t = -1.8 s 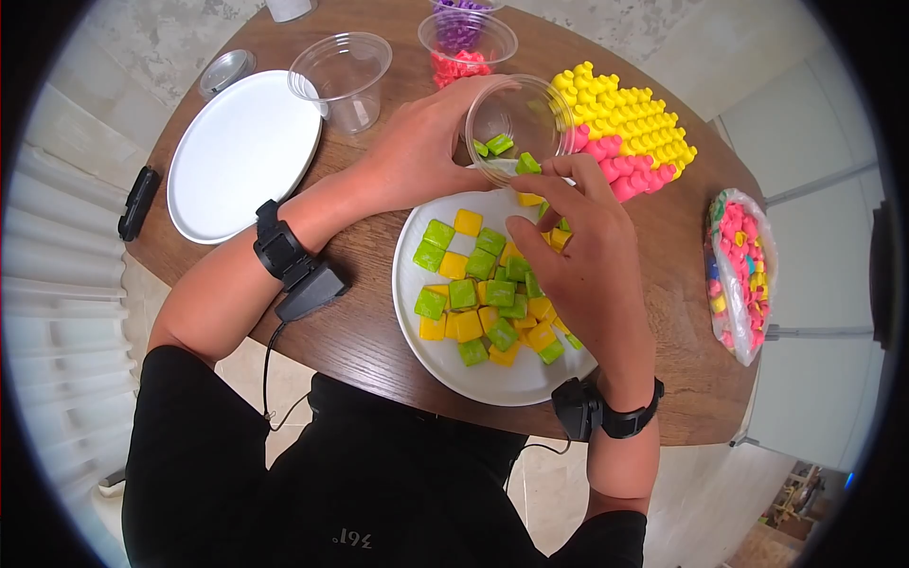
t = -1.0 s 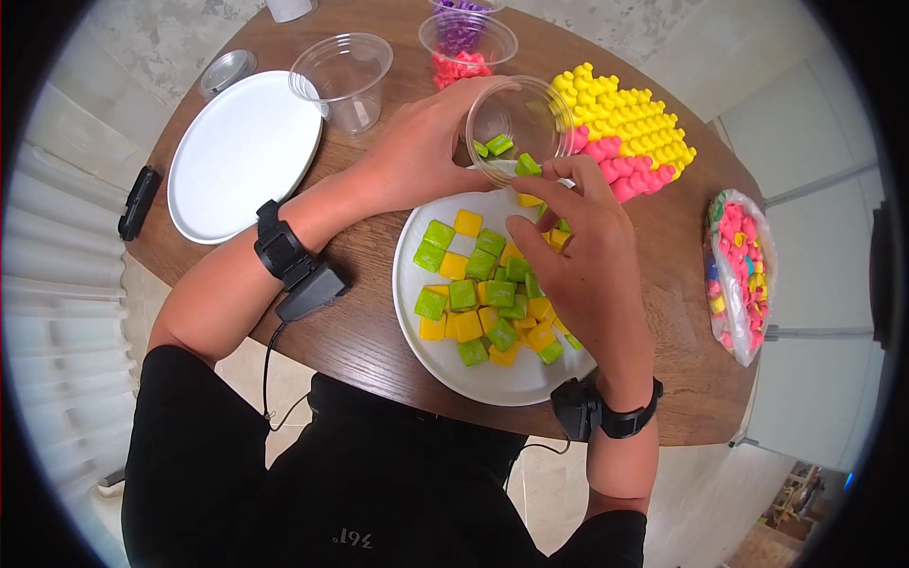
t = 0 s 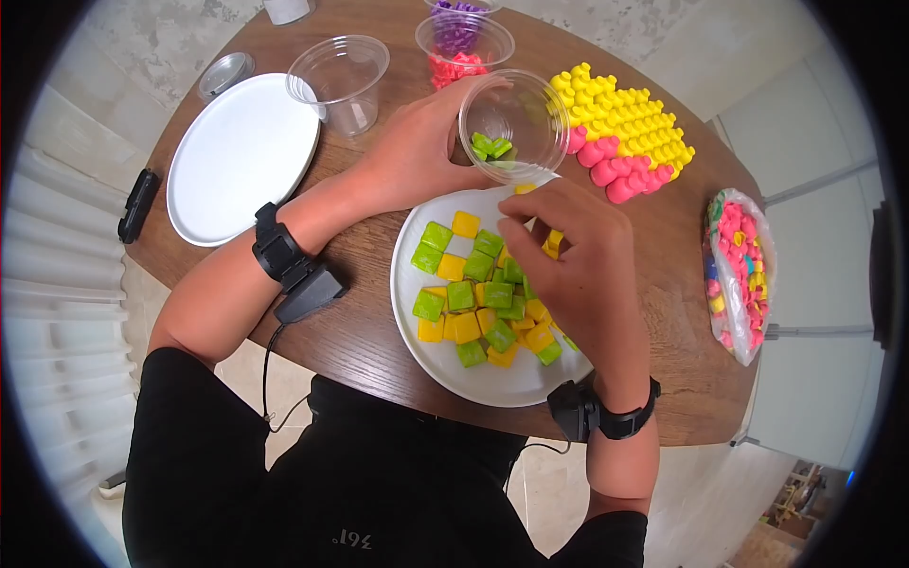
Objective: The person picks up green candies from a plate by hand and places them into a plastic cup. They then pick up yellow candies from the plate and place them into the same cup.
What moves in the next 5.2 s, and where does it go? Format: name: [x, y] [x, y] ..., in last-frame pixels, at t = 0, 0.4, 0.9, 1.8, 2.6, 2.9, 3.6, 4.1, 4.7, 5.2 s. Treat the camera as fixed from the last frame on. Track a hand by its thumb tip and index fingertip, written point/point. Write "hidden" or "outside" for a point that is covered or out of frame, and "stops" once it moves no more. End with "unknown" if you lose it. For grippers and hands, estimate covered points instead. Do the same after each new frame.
green square candy: [487, 244] [487, 244] [488, 251] [539, 168] [521, 157] [521, 158] hidden hidden hidden hidden
right hand: [512, 227]/[515, 210] [487, 266]/[492, 229] [486, 264]/[484, 239] [545, 200]/[537, 177] [514, 215]/[521, 172] [515, 214]/[522, 174] [513, 218]/[521, 182] [512, 219]/[519, 184] [523, 218]/[522, 202] [500, 247]/[505, 232]

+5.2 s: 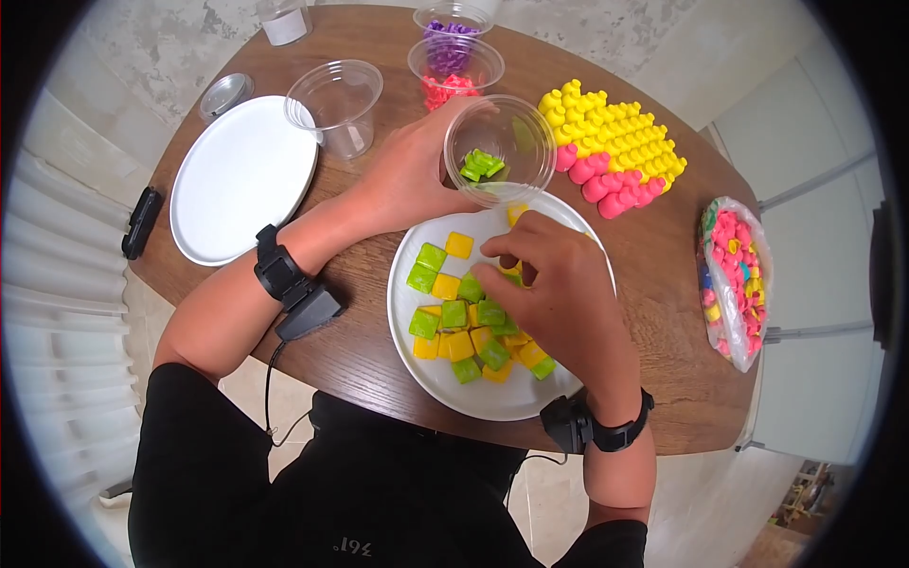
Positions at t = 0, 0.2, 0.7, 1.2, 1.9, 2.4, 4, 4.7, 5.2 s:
green square candy: [470, 287] [470, 287] [475, 284] [486, 245] [502, 218] [506, 211] hidden [504, 202] hidden
right hand: [491, 267]/[496, 251] [478, 289]/[489, 270] [474, 292]/[488, 283] [493, 251]/[503, 246] [506, 235]/[506, 210] [506, 233]/[510, 200] unknown

